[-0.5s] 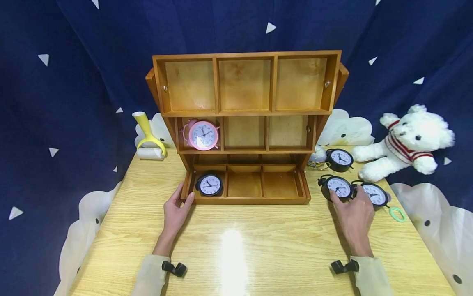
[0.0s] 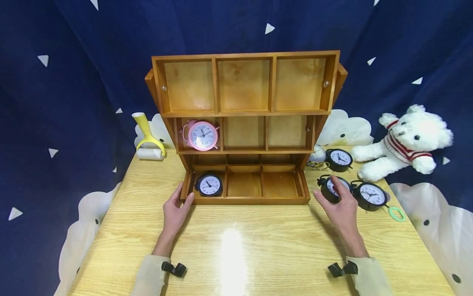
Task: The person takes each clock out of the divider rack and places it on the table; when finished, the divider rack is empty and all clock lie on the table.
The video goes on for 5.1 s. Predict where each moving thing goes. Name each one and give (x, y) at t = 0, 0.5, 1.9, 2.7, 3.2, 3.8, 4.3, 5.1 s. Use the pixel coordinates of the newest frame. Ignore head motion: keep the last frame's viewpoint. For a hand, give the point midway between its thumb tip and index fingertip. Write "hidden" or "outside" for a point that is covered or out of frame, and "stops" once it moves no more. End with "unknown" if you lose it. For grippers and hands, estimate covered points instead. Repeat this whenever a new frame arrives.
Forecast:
left hand: (190, 188) (190, 188) (187, 169) (200, 138) (207, 136) (208, 135) (207, 136) (204, 136)
right hand: (325, 184) (307, 186) (304, 187) stops

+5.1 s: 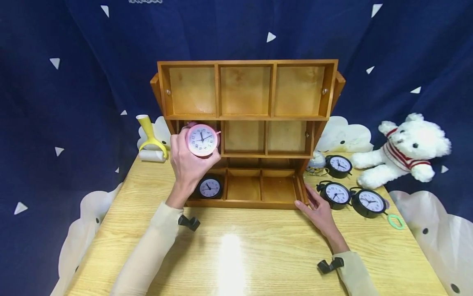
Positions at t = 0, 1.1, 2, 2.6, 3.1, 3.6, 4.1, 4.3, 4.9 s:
pink alarm clock: (202, 141) (154, 171) (160, 178) stops
left hand: (206, 139) (158, 170) (163, 178) (167, 176) (165, 175) (166, 173) (190, 178) (201, 179) (208, 184)

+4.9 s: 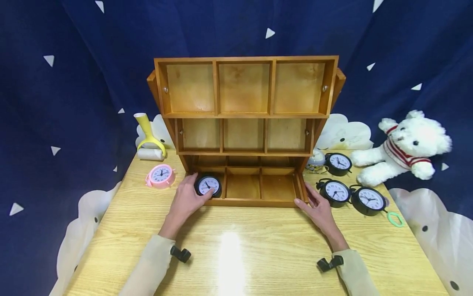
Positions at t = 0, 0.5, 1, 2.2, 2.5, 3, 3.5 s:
black alarm clock: (208, 186) (209, 186) (210, 184) (208, 180) (203, 178) (177, 185) (153, 195)
left hand: (207, 182) (212, 187) (213, 184) (213, 180) (208, 178) (183, 183) (158, 194)

